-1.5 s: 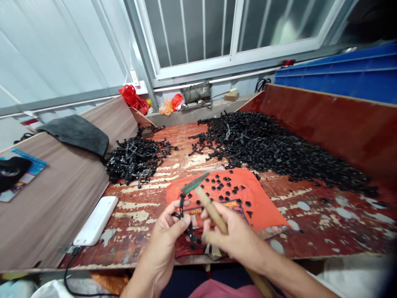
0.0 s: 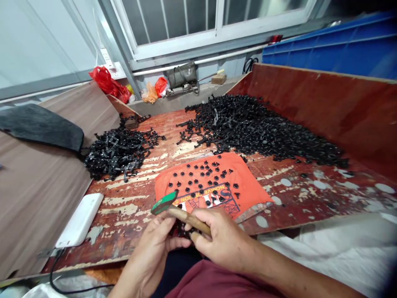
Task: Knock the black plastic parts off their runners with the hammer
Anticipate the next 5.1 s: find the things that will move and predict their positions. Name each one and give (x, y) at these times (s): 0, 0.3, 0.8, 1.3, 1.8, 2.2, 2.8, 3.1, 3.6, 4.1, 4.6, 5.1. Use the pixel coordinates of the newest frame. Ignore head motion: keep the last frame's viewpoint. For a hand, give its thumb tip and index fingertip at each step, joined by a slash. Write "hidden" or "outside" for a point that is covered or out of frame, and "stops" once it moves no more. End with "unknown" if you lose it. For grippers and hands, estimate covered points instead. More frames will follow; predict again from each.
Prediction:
green-headed hammer with wooden handle: (192, 221) (217, 213) (209, 223) (205, 199) (189, 174) (187, 182) (186, 175) (189, 178) (186, 179) (212, 194) (211, 195) (207, 194)
small bunch of black plastic runners: (182, 229) (152, 205) (158, 186) (159, 185) (158, 185) (159, 185) (155, 185) (161, 192) (178, 204) (165, 183) (168, 186) (169, 187)
left hand: (180, 214)/(184, 216) (160, 191)/(161, 202) (167, 178)/(161, 189) (168, 181)/(162, 191) (164, 180)/(159, 192) (164, 181)/(160, 193) (163, 181)/(162, 189) (174, 187)/(169, 184) (179, 197)/(179, 204) (172, 183)/(165, 192) (175, 184)/(166, 194) (176, 184)/(168, 195)
right hand: (197, 235)/(191, 236) (213, 222)/(210, 224) (217, 230)/(200, 224) (211, 204)/(192, 188) (195, 180)/(179, 164) (193, 184)/(178, 171) (191, 180)/(180, 174) (181, 187)/(183, 186) (182, 186)/(179, 185) (213, 201)/(201, 191) (213, 201)/(202, 195) (211, 199)/(198, 183)

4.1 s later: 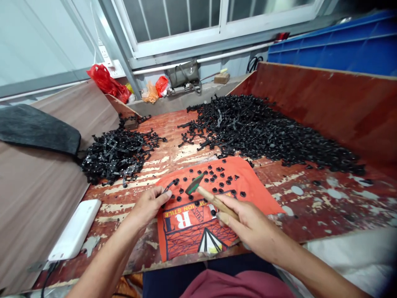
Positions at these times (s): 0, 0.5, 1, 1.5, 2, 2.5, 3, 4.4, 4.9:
green-headed hammer with wooden handle: (218, 204) (217, 206) (213, 205) (200, 201) (199, 193) (202, 189) (180, 191) (217, 186) (208, 181)
small bunch of black plastic runners: (166, 190) (170, 194) (170, 195) (170, 197) (169, 199) (177, 195) (180, 211) (167, 181) (167, 182)
left hand: (175, 192)/(166, 201) (177, 191)/(167, 203) (178, 192)/(169, 203) (178, 193)/(169, 204) (177, 193)/(169, 205) (177, 194)/(168, 175) (175, 199)/(176, 195) (178, 175)/(171, 176) (176, 176)/(171, 178)
right hand: (220, 213)/(206, 200) (220, 213)/(207, 206) (218, 211)/(202, 192) (209, 207)/(190, 187) (206, 203)/(185, 185) (197, 198)/(199, 200) (186, 199)/(180, 204) (222, 189)/(204, 172) (211, 183)/(196, 170)

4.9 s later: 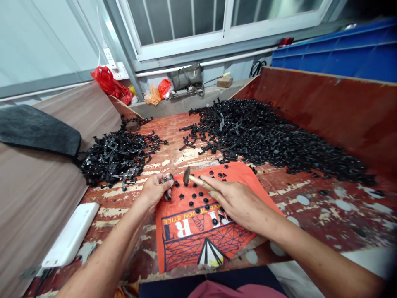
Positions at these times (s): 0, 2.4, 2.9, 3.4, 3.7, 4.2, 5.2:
green-headed hammer with wooden handle: (210, 188) hidden hidden (200, 237) (228, 235) (226, 246) (221, 202)
small bunch of black plastic runners: (167, 187) hidden hidden (175, 257) (156, 217) (169, 197) (172, 200)

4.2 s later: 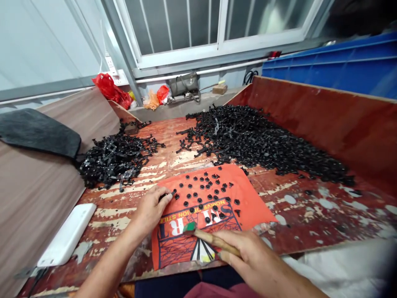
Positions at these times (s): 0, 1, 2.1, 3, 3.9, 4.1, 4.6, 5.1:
green-headed hammer with wooden handle: (217, 242) (212, 199) (197, 197) (204, 190) (203, 192) (210, 193) (215, 200) (214, 202)
small bunch of black plastic runners: (164, 197) (168, 199) (167, 199) (162, 199) (167, 202) (170, 203) (178, 206) (178, 206)
left hand: (170, 194)/(171, 201) (172, 196)/(174, 201) (171, 196)/(174, 200) (166, 194)/(169, 200) (170, 195)/(172, 199) (175, 200)/(177, 205) (180, 204)/(182, 209) (180, 204)/(183, 208)
right hand: (220, 250)/(202, 235) (218, 205)/(197, 187) (202, 200)/(185, 181) (209, 193)/(192, 173) (208, 198)/(192, 177) (212, 198)/(196, 178) (218, 206)/(202, 186) (218, 208)/(202, 187)

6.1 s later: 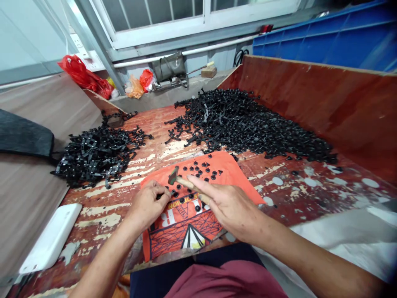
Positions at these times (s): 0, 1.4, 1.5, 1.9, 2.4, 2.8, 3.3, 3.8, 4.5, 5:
green-headed hammer with wooden handle: (197, 189) (199, 190) (199, 183) (203, 187) (191, 204) (229, 194) (231, 193) (230, 193) (216, 200) (206, 200)
small bunch of black plastic runners: (163, 196) (166, 199) (164, 198) (154, 220) (172, 252) (151, 215) (167, 206) (166, 206) (168, 204) (169, 204)
left hand: (169, 194)/(168, 204) (171, 194)/(171, 206) (171, 194)/(171, 205) (161, 204)/(164, 215) (173, 227)/(179, 243) (160, 208)/(161, 219) (176, 200)/(178, 211) (176, 199)/(176, 211) (178, 199)/(176, 214) (177, 198)/(174, 214)
right hand: (205, 198)/(187, 179) (205, 197)/(188, 177) (205, 193)/(190, 170) (200, 197)/(196, 197) (186, 215)/(185, 214) (225, 202)/(218, 196) (226, 201)/(218, 194) (226, 201)/(218, 193) (221, 205)/(206, 187) (212, 206)/(197, 187)

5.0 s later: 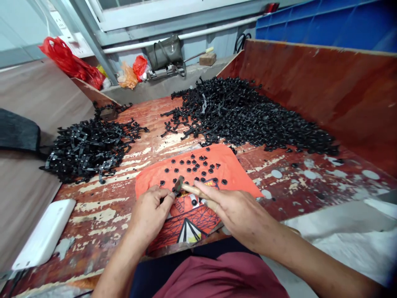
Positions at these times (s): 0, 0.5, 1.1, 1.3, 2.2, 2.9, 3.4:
green-headed hammer with wooden handle: (202, 195) (200, 197) (215, 191) (213, 193) (201, 199) (221, 192) (218, 193)
small bunch of black plastic runners: (164, 199) (164, 198) (164, 199) (163, 199) (166, 198) (136, 167) (136, 167)
left hand: (172, 193)/(169, 209) (173, 193)/(168, 210) (173, 193)/(171, 208) (174, 193)/(169, 209) (174, 195)/(174, 206) (115, 157)/(113, 152) (173, 191)/(177, 192)
right hand: (208, 200)/(193, 181) (207, 202)/(193, 182) (218, 197)/(202, 179) (217, 198)/(202, 181) (208, 205)/(192, 185) (224, 197)/(208, 181) (222, 199)/(204, 182)

